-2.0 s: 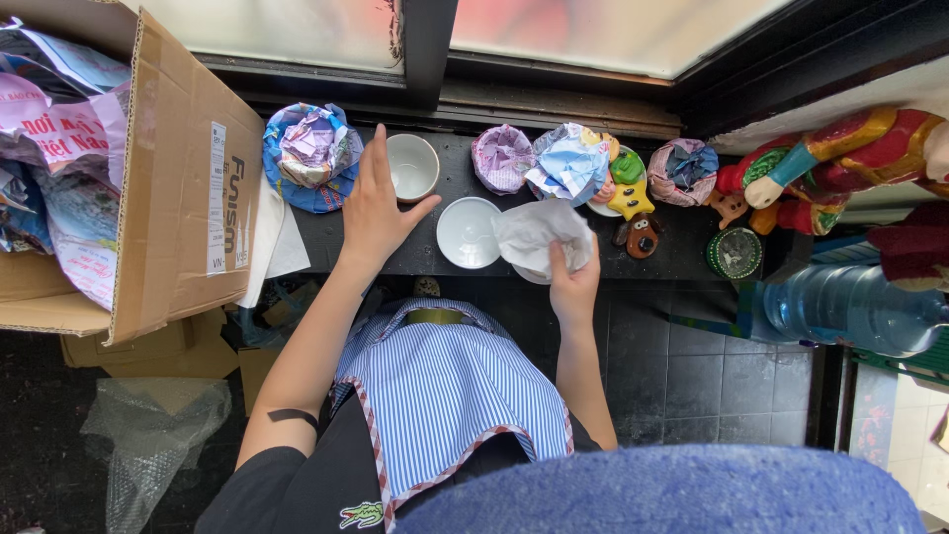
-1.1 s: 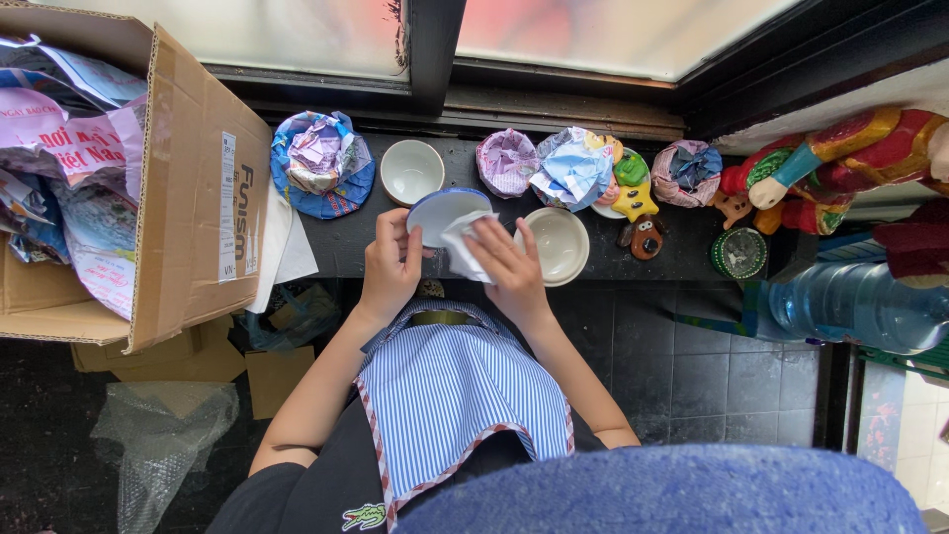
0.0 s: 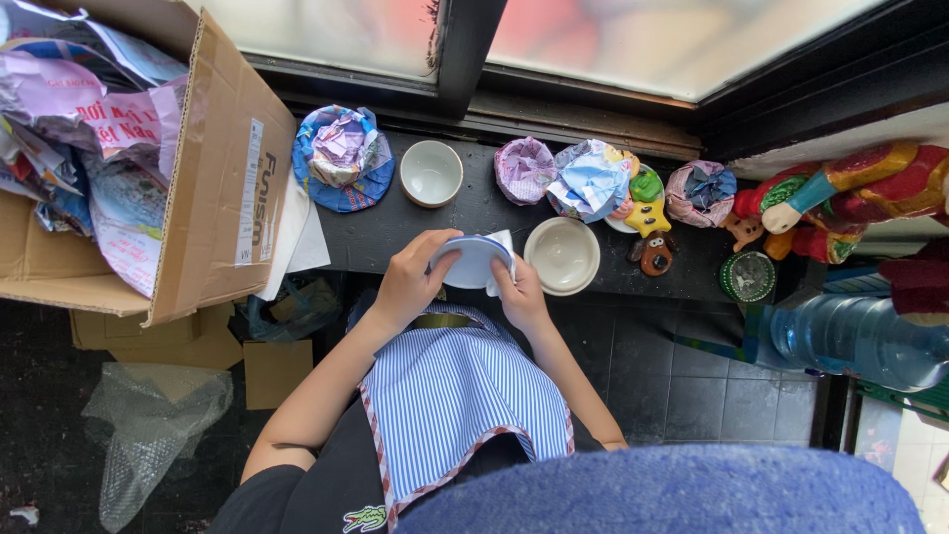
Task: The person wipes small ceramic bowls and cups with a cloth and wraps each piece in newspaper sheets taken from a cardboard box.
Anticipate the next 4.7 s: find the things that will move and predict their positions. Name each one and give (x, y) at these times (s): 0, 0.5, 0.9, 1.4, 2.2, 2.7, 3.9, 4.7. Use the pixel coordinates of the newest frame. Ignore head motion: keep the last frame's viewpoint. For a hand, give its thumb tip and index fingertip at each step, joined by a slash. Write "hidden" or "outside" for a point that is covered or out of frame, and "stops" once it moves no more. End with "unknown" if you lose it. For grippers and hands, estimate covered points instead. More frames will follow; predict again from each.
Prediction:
white wiping cloth: (501, 252) (597, 264) (606, 270) (617, 273) (470, 247) (463, 252) (457, 209) (289, 76)
small white bowl with blue outside: (470, 263) (471, 241) (476, 227) (479, 219) stops
cream ceramic dish: (562, 255) (562, 255) (569, 258) (567, 277) (448, 246) (432, 248) (394, 243) (389, 246)
left hand: (460, 256)/(457, 235) (453, 246)/(447, 225) (460, 237)/(451, 211) (444, 259)/(439, 234) (429, 261)/(439, 222) (405, 243)/(436, 233) (375, 237)/(358, 218) (275, 319)/(275, 308)
right hand: (493, 261)/(480, 243) (581, 263)/(588, 258) (581, 267)/(597, 259) (589, 272)/(597, 266) (450, 265)/(443, 225) (468, 266)/(457, 262) (475, 229)/(479, 206) (299, 109)/(315, 108)

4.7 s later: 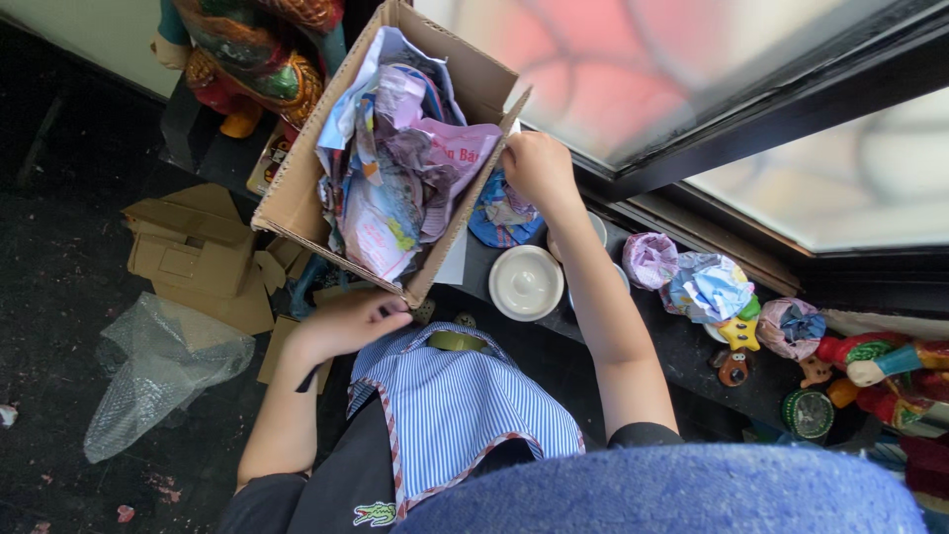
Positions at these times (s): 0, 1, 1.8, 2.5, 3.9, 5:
white wiping cloth: (513, 129) hidden (518, 150) stops
newspaper sheet with portrait and building photo: (356, 104) (342, 92) (343, 111) (327, 97) (650, 129) (602, 283)
crumpled pink newspaper with red lettering: (445, 153) (424, 115) (431, 130) (392, 156) (371, 124) (337, 101)
left hand: (406, 321)/(401, 309) (319, 134)/(308, 129) (257, 108)/(251, 122) (272, 113)/(186, 69) (414, 213)/(379, 190) (561, 297)/(575, 243)
right hand: (502, 155)/(511, 157) (381, 191)/(375, 143) (397, 197)/(392, 157) (412, 63)/(440, 2) (759, 143)/(753, 144) (657, 297)/(646, 287)

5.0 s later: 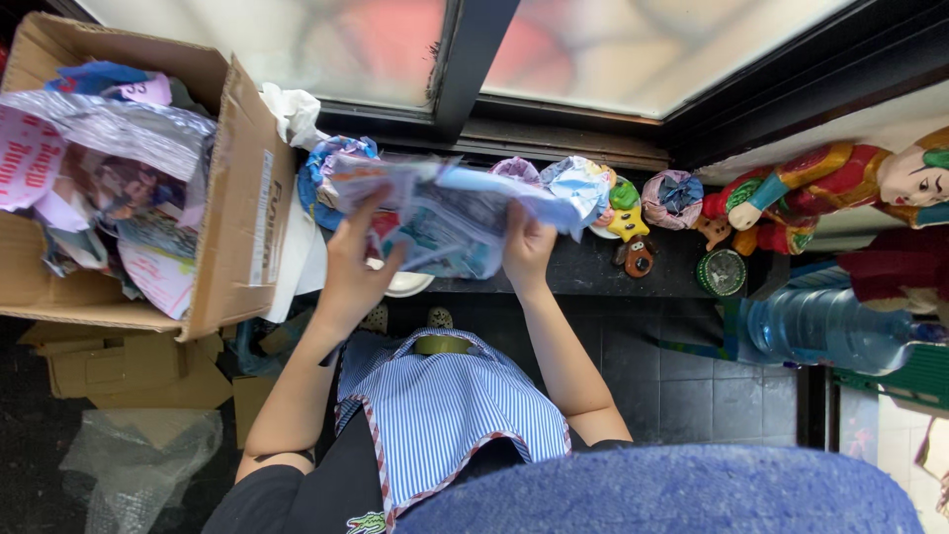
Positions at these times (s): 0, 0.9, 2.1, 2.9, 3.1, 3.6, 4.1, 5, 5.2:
newspaper sheet with portrait and building photo: (445, 215) (321, 154) (381, 184) (380, 208) (383, 207) (387, 211) stops
light blue newspaper-wrapped bundle: (575, 184) (575, 184) (585, 190) (560, 193) (556, 194) (553, 192) (572, 185) (671, 199) (669, 200)
left hand: (405, 247)/(386, 185) (366, 258)/(299, 206) (351, 227)/(325, 216) (363, 236)/(336, 221) (363, 235)/(335, 219) (364, 234)/(319, 204) stops
right hand: (514, 207)/(503, 201) (541, 263)/(541, 248) (594, 204)/(610, 172) (569, 191)/(588, 167) (559, 195)/(581, 169) (557, 193)/(576, 168) (583, 185)/(608, 169) (684, 216)/(696, 225) (679, 212)/(698, 219)

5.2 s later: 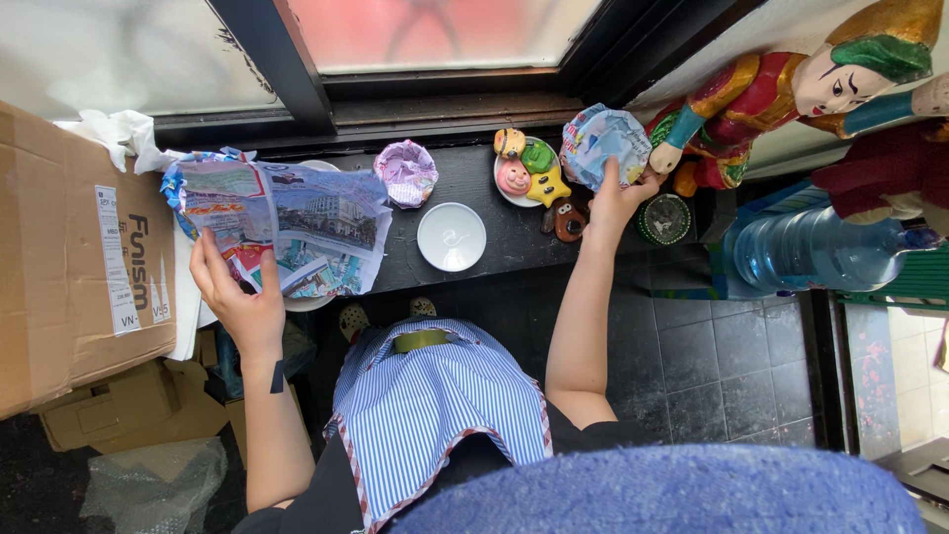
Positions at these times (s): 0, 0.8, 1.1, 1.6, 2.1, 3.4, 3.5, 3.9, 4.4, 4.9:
small white bowl with blue outside: (451, 236) (451, 236) (451, 236) (451, 236) (451, 236) (472, 244) (484, 245) (448, 250) (416, 236) (411, 242)
newspaper sheet with portrait and building photo: (285, 223) (286, 228) (283, 219) (285, 212) (279, 211) (400, 186) (403, 196) (428, 200) (403, 197) (396, 202)
small pink newspaper-wrapped cup: (405, 172) (405, 172) (405, 172) (417, 164) (603, 242) (632, 210) stops
left hand: (269, 254)/(207, 229) (268, 254)/(206, 227) (270, 253)/(207, 228) (268, 257)/(205, 232) (254, 244)/(214, 212) (346, 246)/(304, 196) (351, 257)/(309, 209) (373, 272)/(351, 222) (381, 322)/(356, 269) (388, 287)/(373, 258)
right hand: (617, 157)/(645, 160) (636, 200)/(657, 203) (416, 207)/(430, 155) (407, 192)/(425, 128) (584, 260)/(620, 220) (484, 242)/(490, 217) (501, 239)/(496, 217) (464, 231)/(453, 212) (434, 227)/(429, 198) (431, 243)/(444, 198)

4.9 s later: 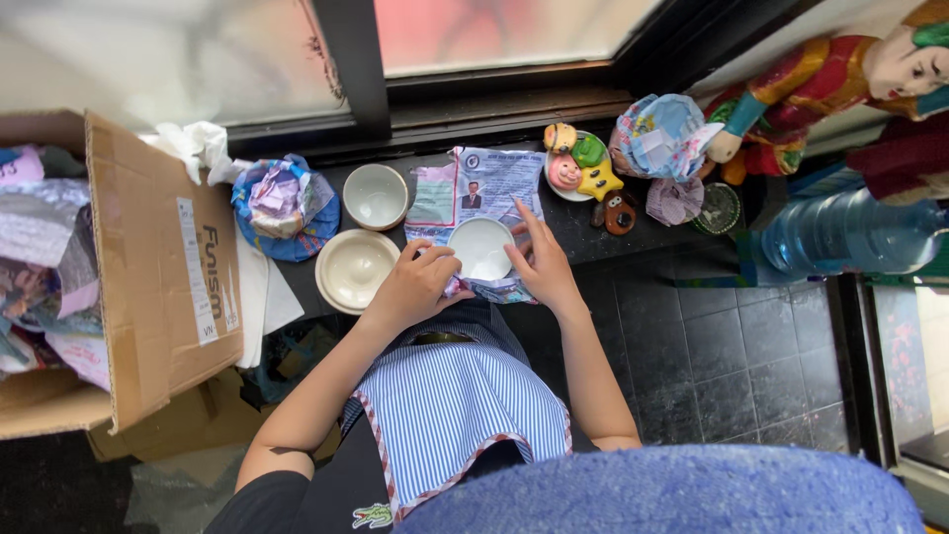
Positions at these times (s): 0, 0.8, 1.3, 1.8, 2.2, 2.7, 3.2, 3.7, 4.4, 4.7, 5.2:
left hand: (471, 295)/(456, 268) (469, 252)/(450, 228) (472, 293)/(476, 274) (477, 297)/(482, 271) (482, 295)/(483, 268) (468, 299)/(479, 248) (458, 269)/(468, 250) (472, 293)/(471, 270) (456, 300)/(452, 256) (459, 295)/(462, 255) (466, 286)/(457, 258)
right hand: (508, 250)/(517, 206) (506, 266)/(512, 259) (494, 260)/(505, 251) (491, 255)/(502, 246) (505, 269)/(506, 252) (486, 291)/(487, 273) (489, 278)/(488, 270) (479, 290)/(486, 274) (494, 282)/(518, 234) (497, 296)/(519, 268) (501, 278)/(507, 263)

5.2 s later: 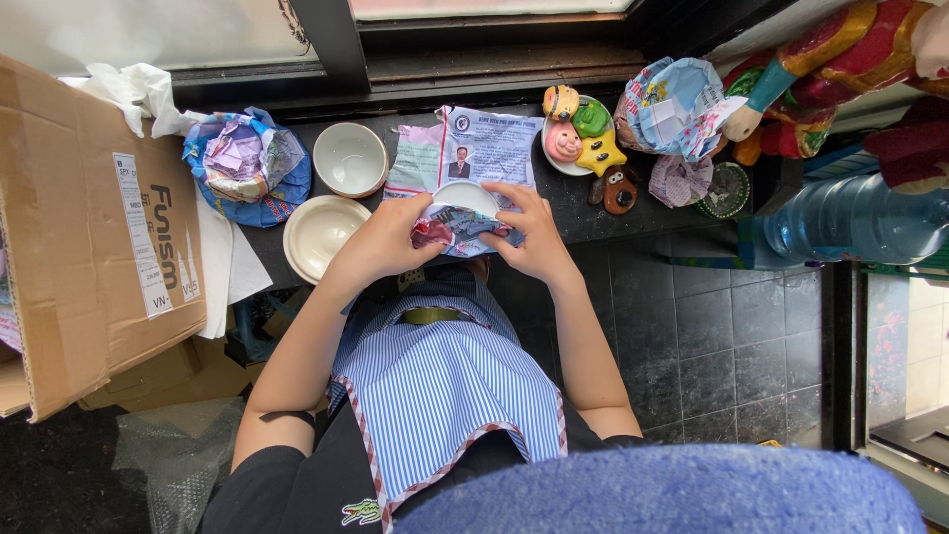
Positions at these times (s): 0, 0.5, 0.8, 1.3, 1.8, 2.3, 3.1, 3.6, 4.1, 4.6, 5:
left hand: (445, 249)/(437, 218) (455, 236)/(438, 221) (438, 237)/(443, 214) (464, 243)/(460, 232) (455, 250)/(465, 226) (459, 258)/(467, 227) (450, 246)/(475, 228) (466, 245)/(468, 232) (475, 253)/(465, 230) (469, 253)/(466, 231) (459, 244)/(469, 230)
right hand: (484, 243)/(492, 227) (481, 228)/(499, 226) (481, 226)/(494, 223) (478, 221)/(489, 216) (475, 216)/(492, 200) (505, 217)/(516, 203) (485, 259)/(486, 227) (513, 254)/(494, 237) (489, 247)/(484, 234) (481, 243)/(489, 222) (483, 235)/(484, 214)

